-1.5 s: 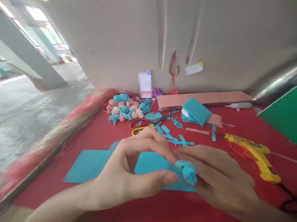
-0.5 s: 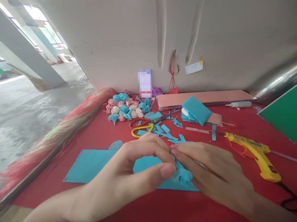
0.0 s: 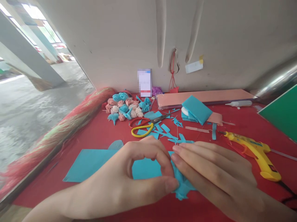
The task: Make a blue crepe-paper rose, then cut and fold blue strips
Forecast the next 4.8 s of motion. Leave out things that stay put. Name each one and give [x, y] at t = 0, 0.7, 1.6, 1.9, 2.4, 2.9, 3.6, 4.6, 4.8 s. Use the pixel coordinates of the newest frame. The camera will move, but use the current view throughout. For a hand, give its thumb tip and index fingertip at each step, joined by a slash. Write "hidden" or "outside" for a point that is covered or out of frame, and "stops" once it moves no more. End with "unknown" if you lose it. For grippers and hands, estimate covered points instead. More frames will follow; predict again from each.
blue crepe-paper rose on wire stem: [182, 184] [176, 176] [170, 177] [168, 176] [173, 154] [169, 159] [166, 163] [171, 162] [173, 159]
left hand: [179, 185]/[171, 187] [173, 164]/[166, 174] [172, 166]/[171, 174] [174, 164]/[167, 176] [173, 161]/[171, 141] [173, 167]/[172, 143] [169, 169]/[175, 149] [174, 167]/[176, 144] [175, 164]/[173, 147]
right hand: [184, 169]/[165, 160] [183, 164]/[170, 159] [180, 163]/[173, 169] [180, 166]/[171, 175] [176, 155]/[175, 173] [175, 157]/[169, 171] [178, 162]/[170, 165] [169, 165]/[169, 165] [169, 165]/[172, 165]

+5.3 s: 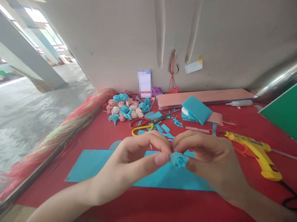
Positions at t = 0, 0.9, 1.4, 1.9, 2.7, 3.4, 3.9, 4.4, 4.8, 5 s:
blue crepe-paper rose on wire stem: [179, 160] [173, 170] [171, 172] [170, 170] [172, 166] [170, 168] [174, 157] [175, 160] [175, 158] [172, 155]
left hand: [169, 158]/[168, 168] [170, 166]/[168, 171] [172, 165]/[168, 173] [173, 166]/[166, 172] [170, 164]/[167, 170] [169, 154]/[170, 165] [171, 150]/[170, 158] [171, 152]/[166, 166] [172, 154]/[168, 163] [171, 152]/[164, 164]
right hand: [171, 157]/[176, 157] [177, 152]/[175, 161] [176, 155]/[172, 168] [177, 158]/[173, 167] [178, 159]/[179, 172] [177, 161]/[176, 168] [172, 154]/[171, 158] [173, 156]/[168, 161] [171, 155]/[166, 161] [170, 154]/[166, 161]

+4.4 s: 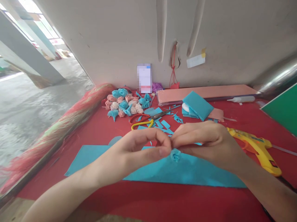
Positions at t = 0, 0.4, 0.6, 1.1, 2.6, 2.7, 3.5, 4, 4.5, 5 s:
blue crepe-paper rose on wire stem: [175, 155] [175, 154] [173, 151] [171, 146] [174, 144] [174, 144] [173, 144] [172, 145] [173, 145] [179, 154]
left hand: [172, 147]/[166, 161] [173, 150]/[168, 159] [171, 147]/[164, 159] [171, 144]/[168, 153] [173, 151]/[168, 156] [174, 148]/[169, 155] [173, 148]/[169, 152] [175, 150]/[170, 153] [176, 149]/[172, 150] [176, 161]/[174, 161]
right hand: [173, 151]/[168, 156] [171, 150]/[166, 157] [170, 149]/[166, 156] [171, 146]/[165, 146] [165, 147]/[164, 146] [164, 148]/[164, 148] [161, 152]/[168, 149] [165, 147]/[172, 149] [166, 143]/[173, 148] [169, 146]/[175, 152]

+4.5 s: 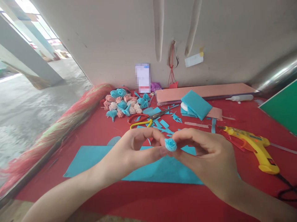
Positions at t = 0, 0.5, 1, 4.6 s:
blue crepe-paper rose on wire stem: [170, 145] [175, 154] [180, 161] [176, 159]
left hand: [173, 149]/[169, 150] [173, 161]/[171, 161] [162, 156]/[167, 164] [167, 151]/[167, 154]
right hand: [163, 143]/[170, 148] [166, 146]/[172, 152] [177, 147]/[174, 154] [159, 167]/[160, 160]

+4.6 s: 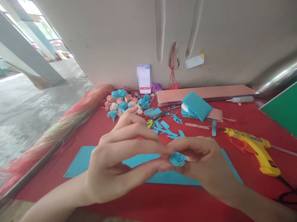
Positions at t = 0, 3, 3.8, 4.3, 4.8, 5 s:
blue crepe-paper rose on wire stem: [177, 160] [172, 165] [172, 164] [174, 165] [168, 167] [169, 168]
right hand: [161, 167]/[162, 161] [154, 176]/[168, 175] [155, 195]/[171, 173] [158, 192]/[169, 179] [153, 194]/[167, 182] [154, 182]/[167, 182]

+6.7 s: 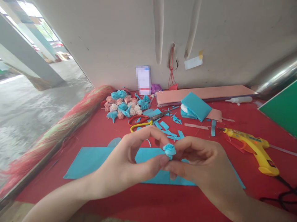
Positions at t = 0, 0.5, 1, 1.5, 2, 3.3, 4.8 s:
blue crepe-paper rose on wire stem: [169, 151] [167, 152] [165, 152] [163, 151] [162, 150] [164, 152] [169, 149]
left hand: [170, 156]/[169, 153] [167, 158]/[172, 150] [163, 155]/[170, 151] [168, 155]/[173, 152] [166, 155]/[172, 152] [170, 156]/[176, 149] [172, 157]/[175, 166]
right hand: [157, 172]/[170, 161] [161, 164]/[169, 159] [158, 175]/[165, 163] [166, 151]/[164, 174] [165, 169]/[161, 167] [159, 165]/[163, 179] [165, 163]/[166, 170]

